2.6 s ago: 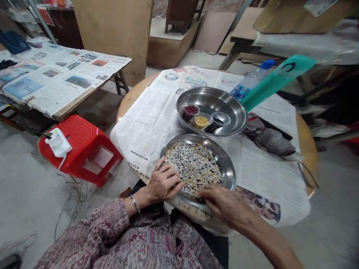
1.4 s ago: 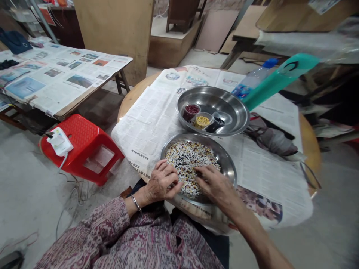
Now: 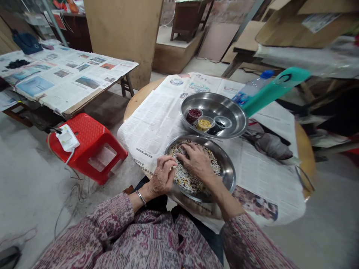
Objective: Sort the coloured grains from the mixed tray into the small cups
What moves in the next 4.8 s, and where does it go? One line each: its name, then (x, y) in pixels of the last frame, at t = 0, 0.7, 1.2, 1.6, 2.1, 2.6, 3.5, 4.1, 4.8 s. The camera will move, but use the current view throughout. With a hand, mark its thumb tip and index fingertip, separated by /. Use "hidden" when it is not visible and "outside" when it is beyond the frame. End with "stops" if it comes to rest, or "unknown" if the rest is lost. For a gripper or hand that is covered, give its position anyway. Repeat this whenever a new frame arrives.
left hand: (174, 170)/(179, 166) (173, 169)/(177, 163) (174, 168)/(177, 163) (175, 169)/(177, 165) (192, 178)/(190, 176) (190, 177)/(192, 180) (183, 174)/(185, 176) (184, 160)/(185, 164) (193, 169)/(195, 168)
right hand: (180, 154)/(182, 147) (193, 178)/(189, 174) (188, 164)/(187, 160) (204, 170)/(194, 167) (204, 173)/(196, 169) (206, 177)/(203, 180) (206, 162)/(204, 163) (213, 174)/(209, 174) (209, 161)/(205, 161)

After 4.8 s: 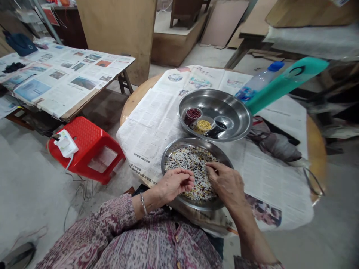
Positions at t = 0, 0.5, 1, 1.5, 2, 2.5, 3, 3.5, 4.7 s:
small bunch of red beans: hidden (210, 175) (191, 179) (186, 185) (187, 183) (187, 184) (187, 185) (188, 185) (180, 188)
left hand: (191, 175)/(193, 175) (192, 173)/(198, 173) (191, 174)/(198, 174) (187, 186)/(193, 178) (189, 175)/(195, 174) unknown
right hand: (208, 166)/(204, 165) (209, 171)/(205, 169) (195, 178)/(192, 174) (201, 164)/(199, 163) (198, 168)/(196, 167) (206, 163)/(204, 162) (204, 161)/(201, 161) (212, 170)/(209, 168) (182, 160)/(178, 162)

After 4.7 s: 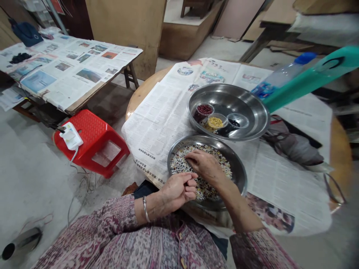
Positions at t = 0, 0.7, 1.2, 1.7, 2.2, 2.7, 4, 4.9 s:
small bunch of red beans: (187, 186) (192, 178) (189, 172) (212, 101) hidden hidden hidden hidden
left hand: (194, 177)/(196, 177) (194, 179)/(198, 169) (193, 159)/(196, 163) (217, 86)/(222, 97) (207, 111)/(211, 120) (173, 156)/(178, 155) (195, 162)/(202, 162) (203, 107)/(206, 112)
right hand: (189, 158)/(184, 159) (215, 162)/(212, 162) (213, 170)/(208, 166) (214, 179)/(209, 174) (222, 171)/(217, 168) (215, 120)/(212, 120) (206, 173)/(198, 171) (215, 178)/(211, 173)

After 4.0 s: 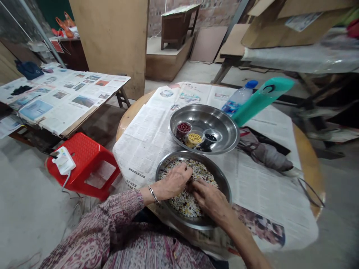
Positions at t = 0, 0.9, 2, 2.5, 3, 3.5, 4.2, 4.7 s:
left hand: (183, 179)/(189, 178) (184, 127)/(187, 131) (192, 178)/(193, 167) (187, 208)/(192, 211) (176, 174)/(180, 174) (183, 194)/(185, 196) (175, 192)/(179, 191) (175, 192)/(179, 191)
right hand: (195, 189)/(188, 188) (202, 195)/(199, 189) (205, 194)/(201, 189) (211, 199)/(202, 193) (189, 188)/(195, 179) (199, 177)/(196, 171) (212, 136)/(211, 136) (210, 135)/(211, 136)

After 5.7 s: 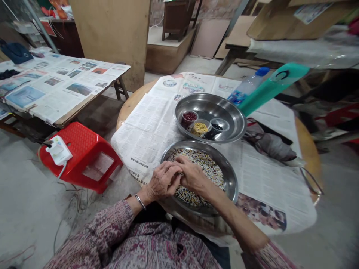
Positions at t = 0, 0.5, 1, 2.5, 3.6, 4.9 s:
left hand: (180, 177)/(184, 173) (181, 178)/(184, 176) (181, 178)/(183, 176) (203, 191)/(202, 187) (208, 178)/(209, 167) (199, 171)/(204, 171)
right hand: (177, 172)/(171, 168) (194, 191)/(186, 190) (188, 181)/(180, 175) (222, 189)/(214, 180) (221, 187)/(213, 178) (229, 187)/(226, 178)

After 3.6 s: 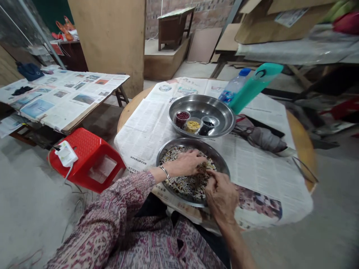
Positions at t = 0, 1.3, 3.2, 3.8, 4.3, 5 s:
left hand: (203, 171)/(203, 162) (194, 165)/(199, 166) (183, 113)/(184, 117) (181, 182)/(179, 185) (197, 172)/(196, 169) (195, 185)/(193, 186)
right hand: (213, 178)/(207, 171) (219, 176)/(218, 170) (211, 177)/(210, 172) (211, 176)/(208, 172) (209, 176)/(207, 172) (212, 169)/(211, 167)

